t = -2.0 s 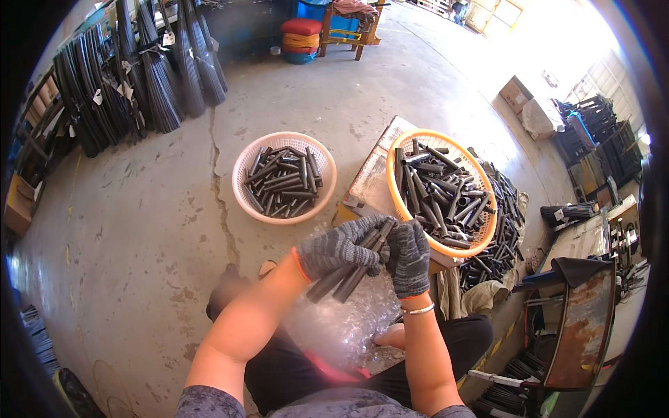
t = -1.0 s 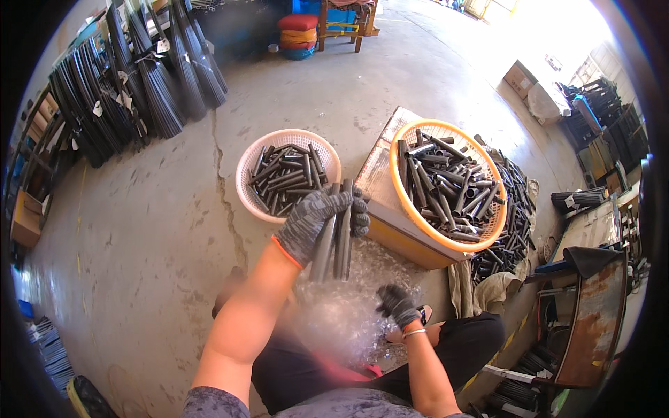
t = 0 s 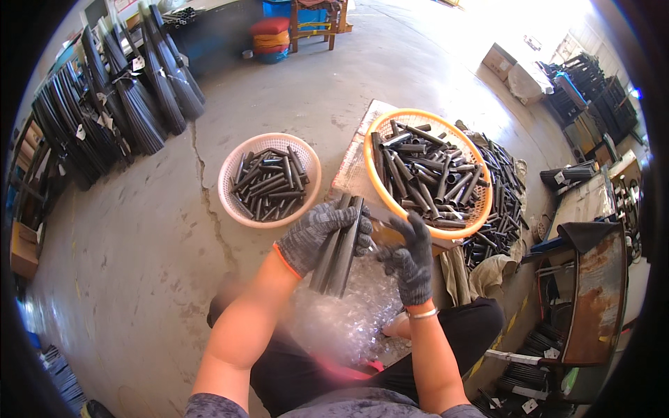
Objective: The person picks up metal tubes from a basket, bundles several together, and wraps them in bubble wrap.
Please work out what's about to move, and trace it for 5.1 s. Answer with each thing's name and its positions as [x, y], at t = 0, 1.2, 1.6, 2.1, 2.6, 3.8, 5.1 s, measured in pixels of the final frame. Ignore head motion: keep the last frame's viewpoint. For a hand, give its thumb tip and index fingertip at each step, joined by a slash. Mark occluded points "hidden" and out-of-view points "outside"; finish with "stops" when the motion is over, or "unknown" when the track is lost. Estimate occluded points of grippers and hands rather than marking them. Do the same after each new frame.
pair of black tubes: [341, 246] [346, 232] [373, 246] [372, 232] [367, 233] [370, 212] [368, 220]
left hand: [358, 211]/[369, 214] [368, 209]/[374, 206] [385, 223]/[397, 225] [390, 217]/[399, 217] [381, 219]/[392, 218] [377, 209]/[387, 207] [379, 222]/[388, 217]
right hand: [398, 252]/[407, 219] [373, 268]/[369, 266] [397, 250]/[399, 219] [389, 301]/[392, 295] [380, 242]/[368, 239] [391, 276]/[399, 270] [371, 253]/[364, 249]

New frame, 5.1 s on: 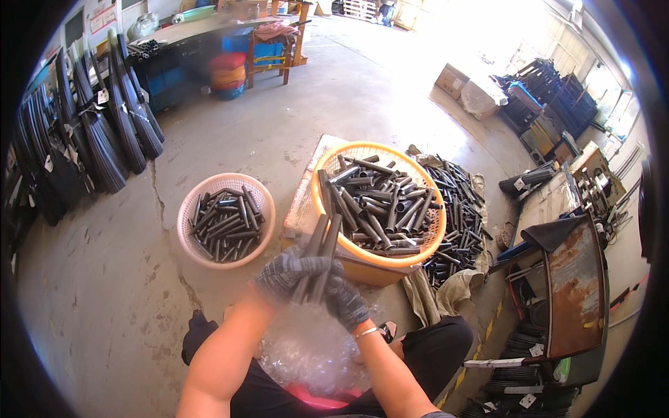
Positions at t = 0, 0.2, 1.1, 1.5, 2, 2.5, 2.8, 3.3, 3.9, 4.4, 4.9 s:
pair of black tubes: [317, 259] [329, 254] [322, 247] [344, 262] [355, 272] [364, 290] [376, 297] [330, 269] [331, 281] [327, 270] [318, 265]
left hand: [327, 260]/[337, 254] [336, 258]/[347, 251] [324, 254]/[337, 249] [344, 268]/[356, 269] [360, 286]/[364, 280] [366, 307]/[375, 284] [339, 281]/[335, 255] [343, 279]/[349, 268] [339, 278]/[343, 271] [334, 263]/[340, 255] [327, 261]/[332, 250]
right hand: [330, 288]/[323, 284] [357, 325]/[357, 324] [358, 321]/[358, 318] [357, 261]/[343, 258] [357, 324]/[358, 320] [386, 278]/[368, 273] [396, 277]/[387, 277] [335, 301]/[326, 286] [340, 299]/[341, 299] [354, 278]/[343, 270] [348, 329]/[350, 319]

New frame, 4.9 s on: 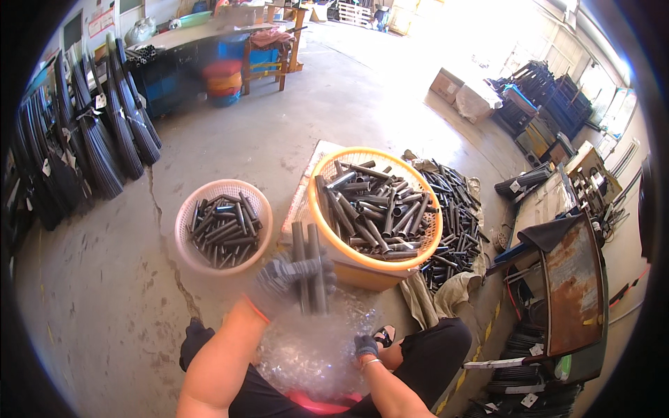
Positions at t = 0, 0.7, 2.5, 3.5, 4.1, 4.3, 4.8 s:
pair of black tubes: [308, 269] [310, 268] [293, 253] [312, 256] [309, 251] [304, 248] [316, 261]
left hand: [317, 264]/[321, 253] [315, 265]/[322, 260] [303, 255]/[310, 246] [320, 262]/[331, 255] [321, 263]/[328, 254] [314, 258]/[322, 249] [331, 270]/[341, 265]
right hand: [342, 333]/[344, 323] [343, 334]/[345, 329] [336, 316]/[344, 309] [343, 285]/[334, 260] [347, 338]/[349, 333] [344, 285]/[341, 263] [331, 298]/[323, 297]

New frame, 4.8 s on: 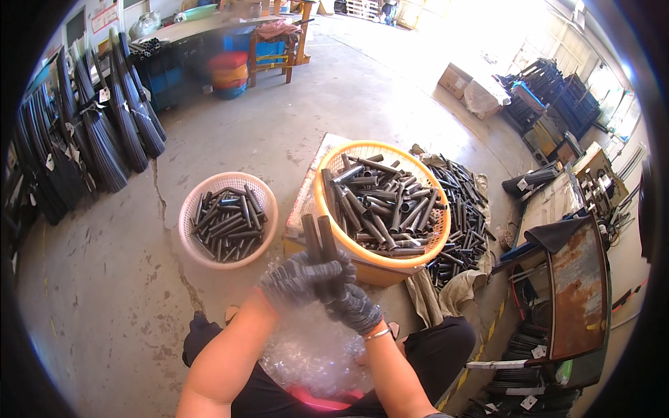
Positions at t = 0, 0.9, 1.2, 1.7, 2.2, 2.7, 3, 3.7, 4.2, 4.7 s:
pair of black tubes: [323, 258] [268, 226] [269, 233] [249, 230] [276, 244] [282, 240] [282, 249] [303, 273] [274, 250] [264, 236]
left hand: [339, 268]/[349, 262] [292, 216]/[293, 216] [291, 221]/[290, 217] [267, 211]/[267, 210] [289, 226]/[292, 227] [302, 234]/[301, 233] [279, 213]/[295, 221] [319, 278]/[327, 266] [293, 254]/[296, 243] [271, 216]/[268, 216]
right hand: [337, 295]/[329, 294] [355, 315]/[355, 318] [347, 286]/[345, 284] [351, 246]/[332, 218] [355, 177]/[335, 158] [377, 156]/[360, 138] [404, 330]/[355, 281] [370, 306]/[373, 231] [367, 278]/[359, 288] [358, 313]/[357, 309]

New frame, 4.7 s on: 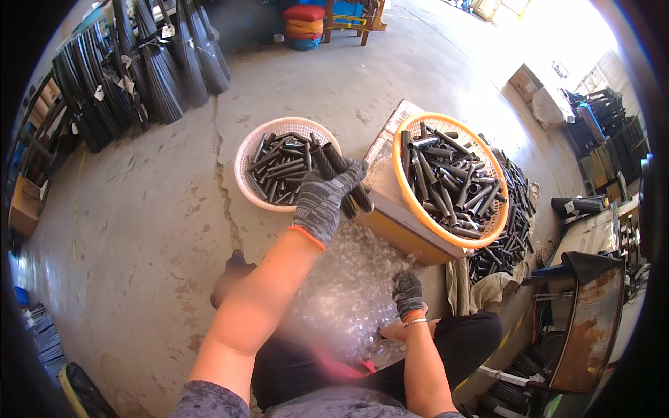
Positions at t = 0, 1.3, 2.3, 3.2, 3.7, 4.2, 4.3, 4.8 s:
pair of black tubes: [342, 181] [326, 173] [331, 171] [275, 169] hidden hidden hidden hidden
small utility knife: hidden hidden hidden [357, 189] [357, 189] [357, 189] [359, 189] [370, 192]
left hand: [355, 161]/[349, 161] [339, 155]/[344, 157] [345, 153]/[350, 158] [281, 148]/[285, 141] [314, 162]/[322, 154] [342, 163]/[349, 158] [346, 162]/[352, 158] [368, 173]/[369, 168]
right hand: [396, 284]/[396, 280] [379, 251]/[400, 226] [365, 243]/[387, 210] [378, 289]/[376, 287] [414, 260]/[400, 255] [399, 278]/[398, 262] [414, 249]/[413, 234] [425, 152]/[419, 134]

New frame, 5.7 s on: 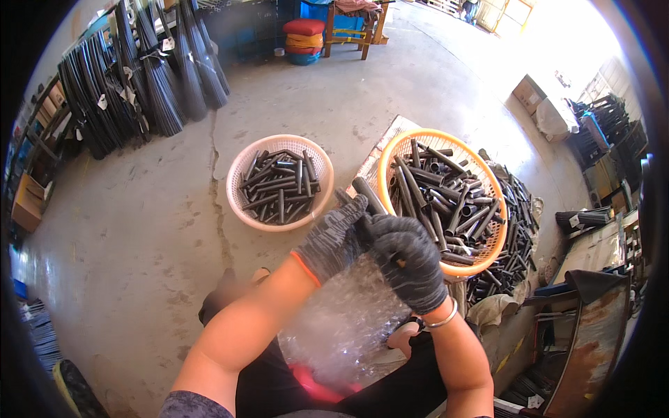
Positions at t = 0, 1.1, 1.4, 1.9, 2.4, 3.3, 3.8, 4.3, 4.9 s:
pair of black tubes: [364, 211] [359, 257] [359, 249] [351, 255] [365, 276] [363, 269] [351, 276] [341, 284] [325, 295]
small utility knife: [374, 226] [360, 218] [369, 232] [349, 212] stops
left hand: [361, 200]/[374, 200] [370, 266]/[379, 241] [358, 254]/[369, 240] [364, 263]/[369, 243] [380, 280]/[385, 267] [377, 276]/[390, 230] [363, 282]/[392, 234] [359, 283]/[382, 243] [363, 299]/[374, 283]
right hand: [383, 242]/[384, 238] [379, 261]/[382, 231] [383, 248]/[378, 236] [401, 212]/[400, 213] [454, 191]/[450, 193] [396, 254]/[389, 241] [399, 253]/[396, 264] [444, 205]/[442, 220] [386, 269]/[401, 213]

